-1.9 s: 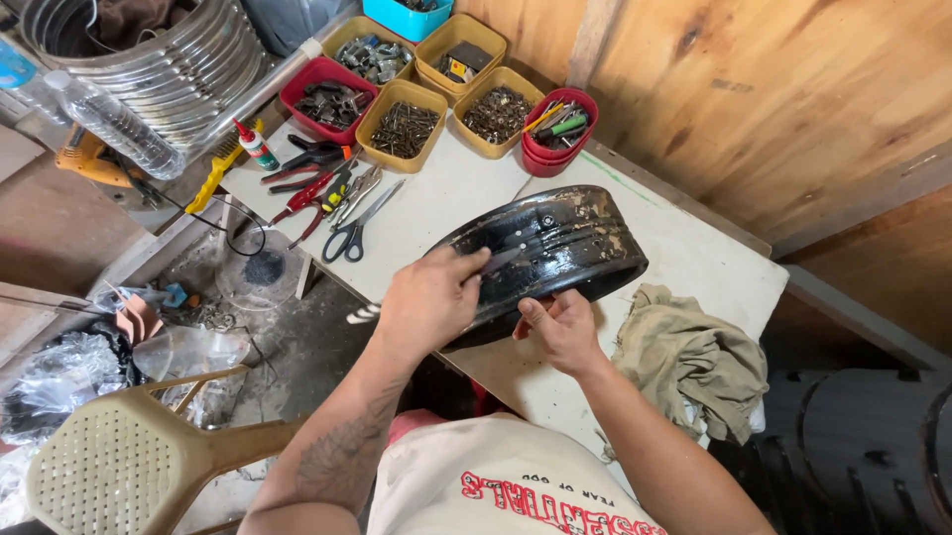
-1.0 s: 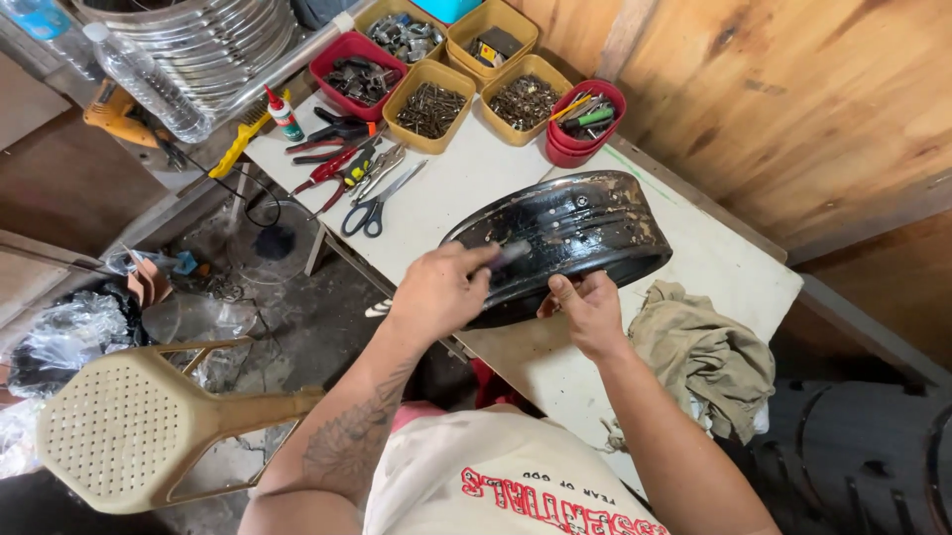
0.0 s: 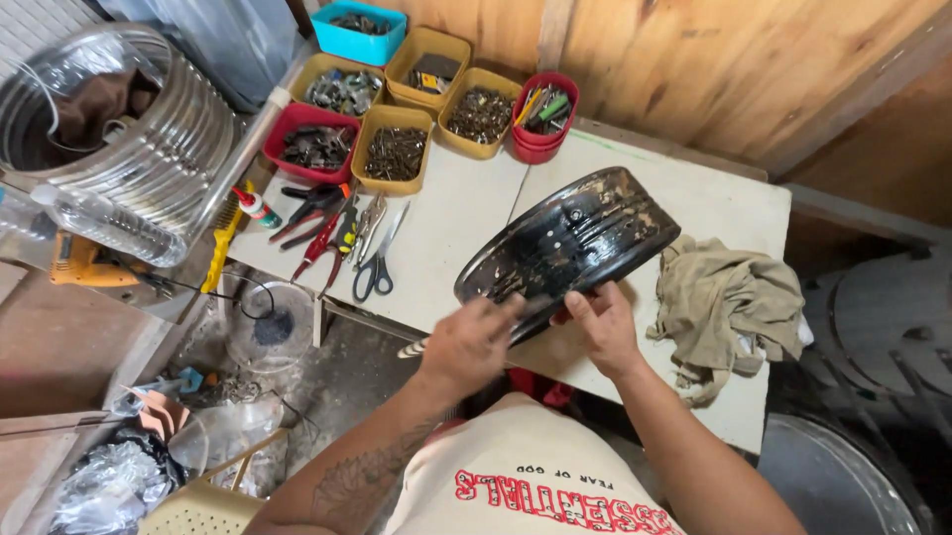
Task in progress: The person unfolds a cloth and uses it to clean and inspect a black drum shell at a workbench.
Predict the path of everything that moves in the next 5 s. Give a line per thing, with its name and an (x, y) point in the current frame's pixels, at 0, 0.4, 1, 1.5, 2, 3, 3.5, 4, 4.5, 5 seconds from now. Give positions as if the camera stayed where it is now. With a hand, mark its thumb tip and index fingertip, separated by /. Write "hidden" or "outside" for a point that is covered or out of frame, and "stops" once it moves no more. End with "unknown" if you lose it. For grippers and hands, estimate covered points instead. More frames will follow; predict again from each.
black drum shell: (570, 247) (573, 244) (599, 247) (604, 243) (604, 240) (595, 238) (573, 270) (564, 281) (555, 292) (554, 304)
knife with striped handle: (473, 325) (497, 340) (507, 307) (503, 292) (531, 311) (532, 314) (475, 314) (459, 364) (441, 389) (477, 406)
left hand: (512, 326)/(523, 300) (528, 334)/(536, 311) (525, 295)/(533, 267) (523, 283)/(523, 261) (558, 301)/(574, 279) (554, 308)/(563, 288) (486, 312)/(486, 288) (472, 362)/(477, 335) (448, 391)/(457, 366) (483, 408)/(487, 385)
right hand: (568, 292)/(570, 292) (568, 300)/(573, 307) (622, 293)/(608, 308) (614, 276)/(603, 297) (605, 276)/(597, 293) (578, 301)/(577, 305) (563, 401)/(547, 364) (558, 341)/(559, 347) (550, 364)/(553, 355) (558, 378)/(557, 371)

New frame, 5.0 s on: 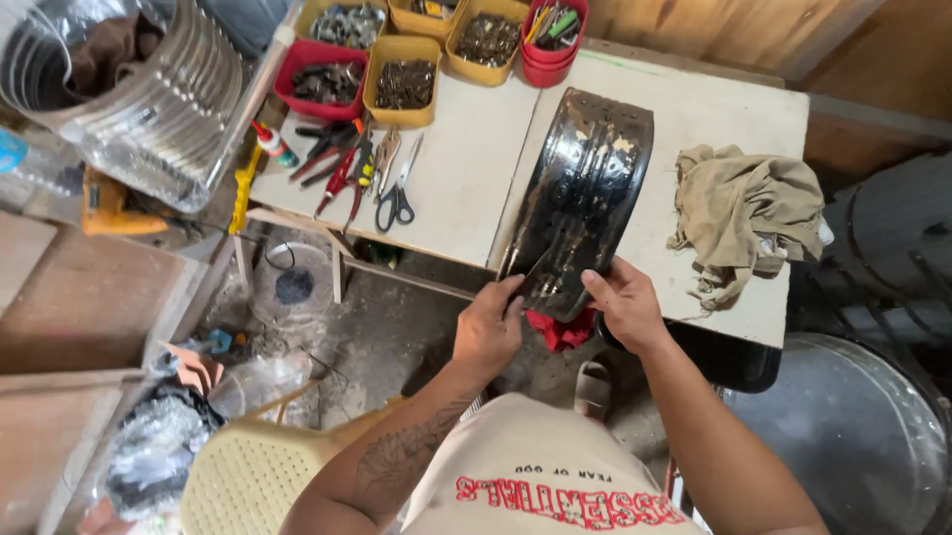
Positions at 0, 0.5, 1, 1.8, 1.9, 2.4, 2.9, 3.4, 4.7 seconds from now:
knife with striped handle: (513, 297) (518, 288) (530, 294) (518, 298) (503, 287) (530, 283) (555, 297) (528, 295) (543, 300)
left hand: (519, 299)/(521, 276) (525, 281)/(522, 259) (543, 291)/(544, 267) (536, 294)/(537, 272) (516, 281)/(517, 255) (545, 275)/(550, 245) (576, 285)/(583, 256) (540, 291)/(543, 260) (558, 293)/(561, 264)
right hand: (588, 271)/(586, 267) (589, 254)/(584, 252) (595, 257)/(591, 256) (606, 234)/(604, 240) (610, 220)/(606, 228) (609, 217)/(605, 225) (613, 215)/(604, 222) (616, 210)/(600, 230) (600, 225)/(584, 230)

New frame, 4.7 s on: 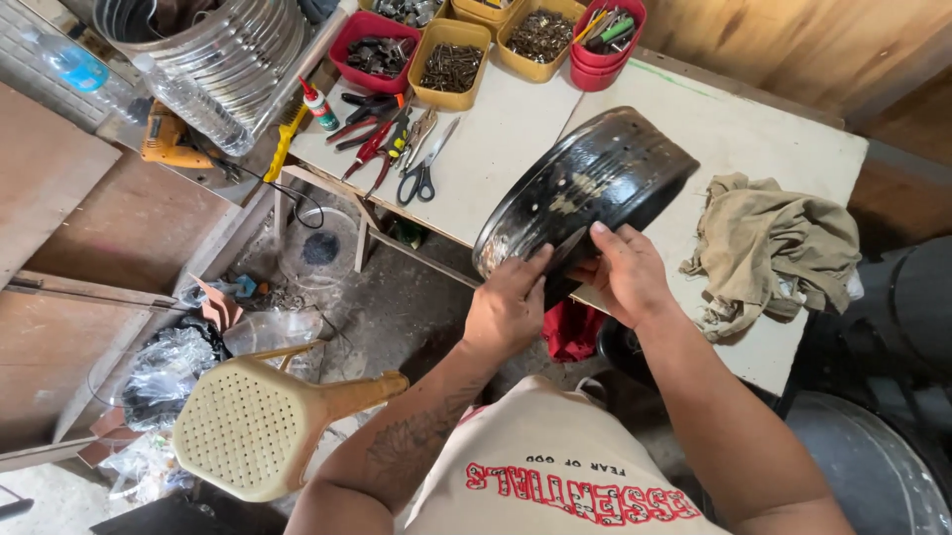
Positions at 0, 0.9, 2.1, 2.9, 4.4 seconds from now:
knife with striped handle: (524, 285) (521, 285) (477, 275) (518, 283) (495, 280)
left hand: (541, 283)/(547, 253) (538, 284)/(543, 259) (512, 246)/(521, 219) (541, 284)/(546, 251) (510, 277)/(516, 252)
right hand: (597, 225)/(581, 228) (629, 224)/(615, 227) (611, 240)/(598, 234) (611, 244)/(598, 236) (604, 254)/(591, 280)

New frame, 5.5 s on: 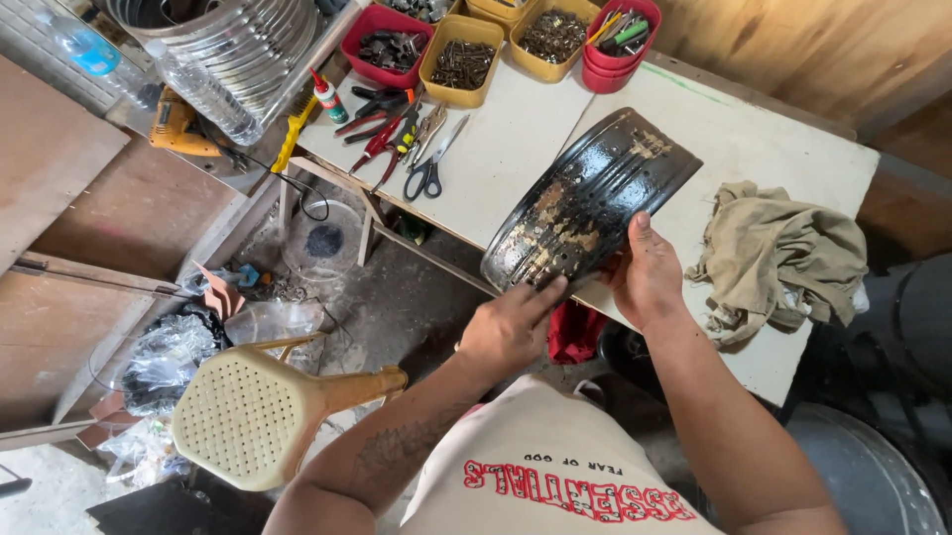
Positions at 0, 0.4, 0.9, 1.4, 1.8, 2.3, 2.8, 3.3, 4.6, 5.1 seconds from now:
knife with striped handle: (528, 311) (514, 305) (529, 304) (547, 316) (521, 310) (511, 300) (509, 308) (522, 311) (517, 243) (448, 344)
left hand: (543, 313)/(561, 287) (534, 306)/(546, 276) (546, 305)/(558, 278) (552, 323)/(577, 288) (535, 311)/(551, 278) (536, 298)/(560, 273) (535, 314)/(557, 286) (540, 317)/(553, 283) (545, 245)/(566, 240) (473, 342)/(481, 332)
right hand: (640, 209)/(607, 228) (609, 228)/(601, 250) (602, 238)/(596, 254) (607, 246)/(601, 254) (603, 241)/(596, 259) (621, 244)/(588, 265) (625, 235)/(604, 251) (610, 249)/(596, 272) (627, 227)/(601, 256) (660, 216)/(643, 229)

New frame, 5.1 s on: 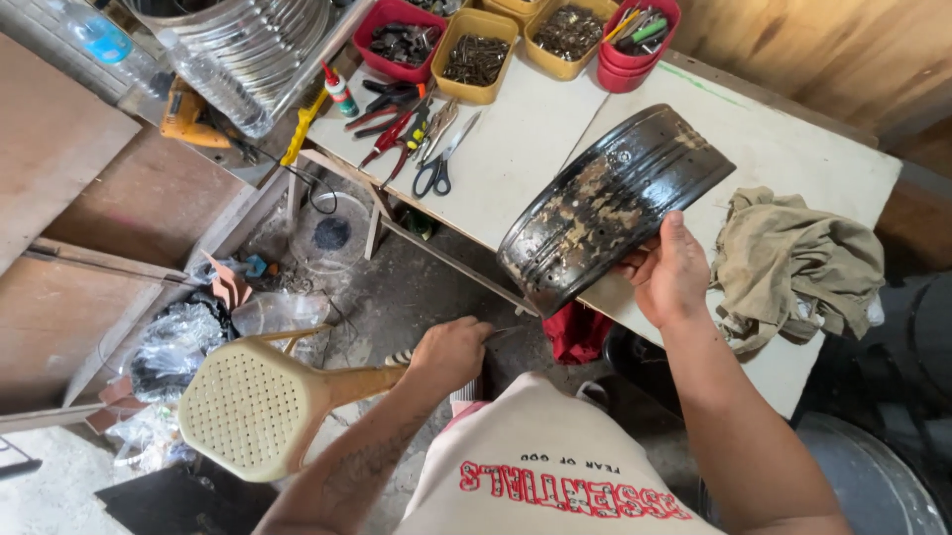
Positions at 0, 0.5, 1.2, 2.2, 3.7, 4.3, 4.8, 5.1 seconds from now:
black drum shell: (610, 204) (602, 216) (598, 219) (606, 215) stops
knife with striped handle: (454, 345) (502, 278) (470, 348) (482, 315) (517, 307) (511, 304) stops
left hand: (479, 344)/(488, 333) (524, 265)/(526, 244) (501, 345)/(505, 332) (507, 308)/(512, 288) (549, 303)/(553, 286) (537, 295)/(543, 280) (541, 293)/(547, 277) (536, 300)/(551, 284)
right hand: (675, 223)/(657, 235) (561, 278)/(581, 270) (587, 274)/(611, 309) (609, 252)/(609, 281) (605, 250)/(594, 277) (603, 248)/(602, 284) (606, 247)/(609, 295) (607, 246)/(614, 295)

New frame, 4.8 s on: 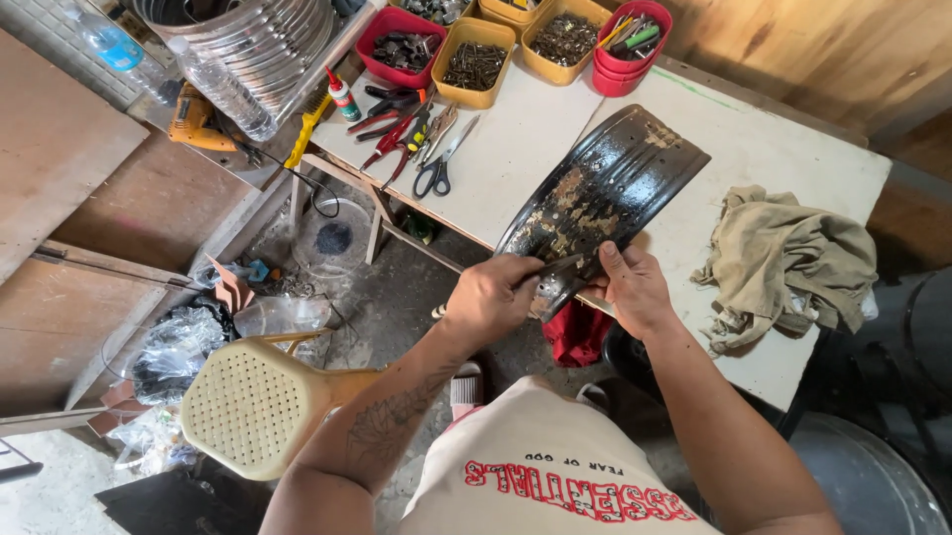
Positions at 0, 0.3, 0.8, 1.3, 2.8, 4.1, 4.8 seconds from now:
knife with striped handle: (509, 284) (509, 285) (483, 260) (501, 252) (513, 282) (523, 277) (518, 260)
left hand: (536, 281)/(542, 265) (532, 287)/(546, 272) (506, 275)/(521, 276) (522, 258)/(545, 260) (546, 277)/(559, 257) (553, 274)/(560, 256) (542, 264)/(565, 251)
right hand: (598, 233)/(602, 279) (599, 232)/(607, 279) (597, 237)/(608, 282) (593, 233)/(603, 286) (574, 281)/(583, 264) (614, 241)/(612, 276) (608, 240)/(613, 286)

